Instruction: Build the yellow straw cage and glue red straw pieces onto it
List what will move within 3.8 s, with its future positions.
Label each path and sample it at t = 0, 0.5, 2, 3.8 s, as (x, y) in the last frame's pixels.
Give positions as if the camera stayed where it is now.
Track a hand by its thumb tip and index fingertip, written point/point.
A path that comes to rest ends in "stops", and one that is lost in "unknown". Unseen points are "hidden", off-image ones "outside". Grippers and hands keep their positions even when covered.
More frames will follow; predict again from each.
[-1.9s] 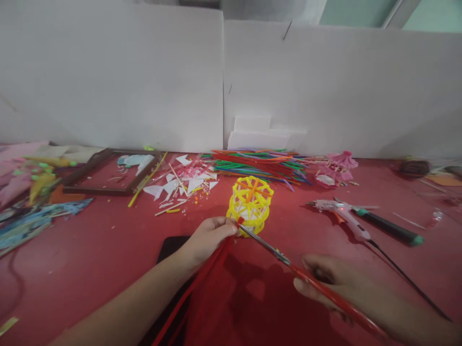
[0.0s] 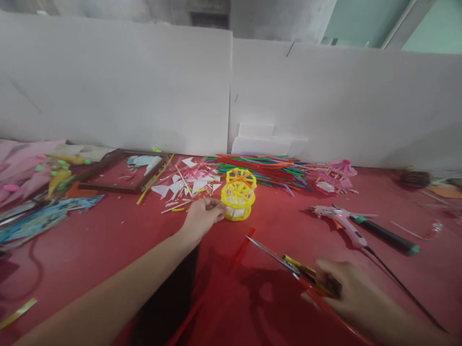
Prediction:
yellow straw cage: (238, 194) (224, 189) stops
long red straw strips: (217, 284) (217, 284) (221, 277) (213, 301)
left hand: (229, 208)/(224, 206) (220, 205)/(214, 207) (249, 238)/(244, 252) (244, 249)/(243, 262)

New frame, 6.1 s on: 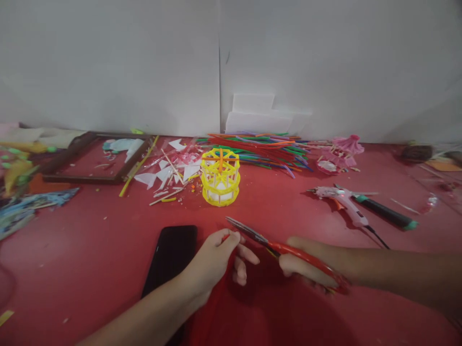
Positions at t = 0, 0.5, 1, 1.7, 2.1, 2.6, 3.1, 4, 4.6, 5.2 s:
scissors with red and yellow handles: (269, 245) hidden hidden (293, 221) stops
long red straw strips: (210, 303) (207, 307) (206, 316) (202, 314) (200, 313) (207, 294) (209, 295) (211, 310) (213, 320) (212, 322)
left hand: (240, 232)/(244, 243) (244, 230)/(243, 242) (251, 241)/(246, 225) (249, 258)/(250, 227) (247, 234)/(250, 232) (237, 228)/(245, 225) (239, 219)/(237, 222) (249, 232)/(249, 249) (255, 239)/(252, 261) (255, 237)/(254, 259)

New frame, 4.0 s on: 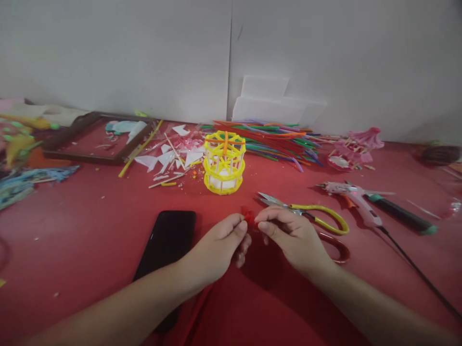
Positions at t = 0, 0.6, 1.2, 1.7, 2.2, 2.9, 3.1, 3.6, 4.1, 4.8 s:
long red straw strips: (204, 298) (206, 309) (204, 311) (206, 310) (212, 302) (220, 293) (220, 292) (226, 287) stops
left hand: (250, 222)/(249, 239) (257, 229)/(252, 251) (257, 226)/(254, 249) (260, 232)/(258, 256) (254, 227)/(251, 245) (260, 238)/(259, 246) (261, 240)/(259, 245) (263, 231)/(253, 240) (267, 234)/(257, 245) (262, 239)/(257, 239)
right hand: (258, 223)/(256, 226) (259, 227)/(256, 226) (263, 231)/(256, 225) (260, 232)/(253, 230) (262, 223)/(260, 233) (261, 226)/(260, 236) (260, 225)/(259, 236) (266, 227)/(260, 218) (268, 230)/(261, 228) (258, 226)/(265, 240)

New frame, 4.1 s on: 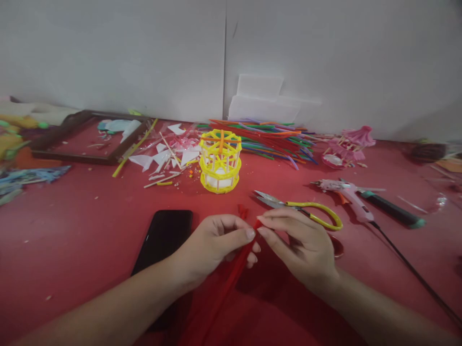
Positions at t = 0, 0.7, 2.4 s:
long red straw strips: (227, 285) (225, 286) (239, 288)
left hand: (262, 231)/(253, 242) (258, 236)/(253, 236) (256, 241)/(267, 247)
right hand: (264, 227)/(256, 225) (254, 223)/(261, 237) (254, 232)/(263, 243)

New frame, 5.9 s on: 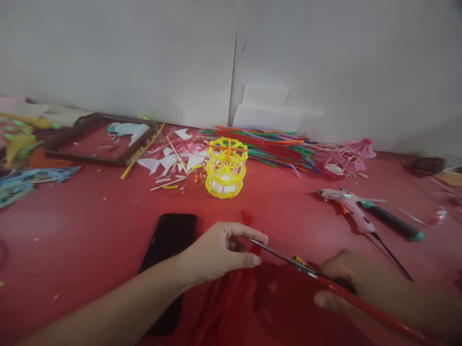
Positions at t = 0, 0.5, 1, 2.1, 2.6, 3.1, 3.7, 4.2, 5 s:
long red straw strips: (232, 291) (233, 281) (235, 283) (236, 276) (235, 271) stops
left hand: (262, 264)/(267, 242) (257, 241)/(255, 216) (259, 246)/(256, 216) (239, 212)/(231, 200) (239, 212)/(233, 204) stops

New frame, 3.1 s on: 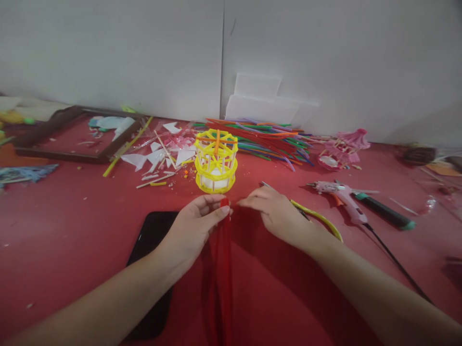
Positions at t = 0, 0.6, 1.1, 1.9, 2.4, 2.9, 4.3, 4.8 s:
yellow straw cage: (217, 161) (217, 161) (217, 161) (217, 161) (217, 161) (217, 161) (210, 157) (225, 183)
pink hot glue gun: (344, 195) (344, 195) (344, 195) (344, 195) (344, 195) (344, 195) (350, 178) (341, 216)
long red straw strips: (225, 269) (225, 269) (225, 270) (225, 270) (231, 264) (300, 132) hidden hidden
left hand: (228, 210)/(224, 201) (228, 209)/(223, 201) (229, 209)/(223, 200) (230, 209)/(223, 201) (225, 202)/(219, 188) (205, 179)/(209, 198) (220, 182)/(206, 163) (237, 216)/(217, 186)
right hand: (260, 206)/(238, 208) (269, 207)/(242, 210) (266, 210)/(239, 215) (272, 207)/(251, 214) (228, 232)/(230, 257) (273, 125)/(276, 139) (349, 192)/(356, 190) (320, 221)/(316, 208)

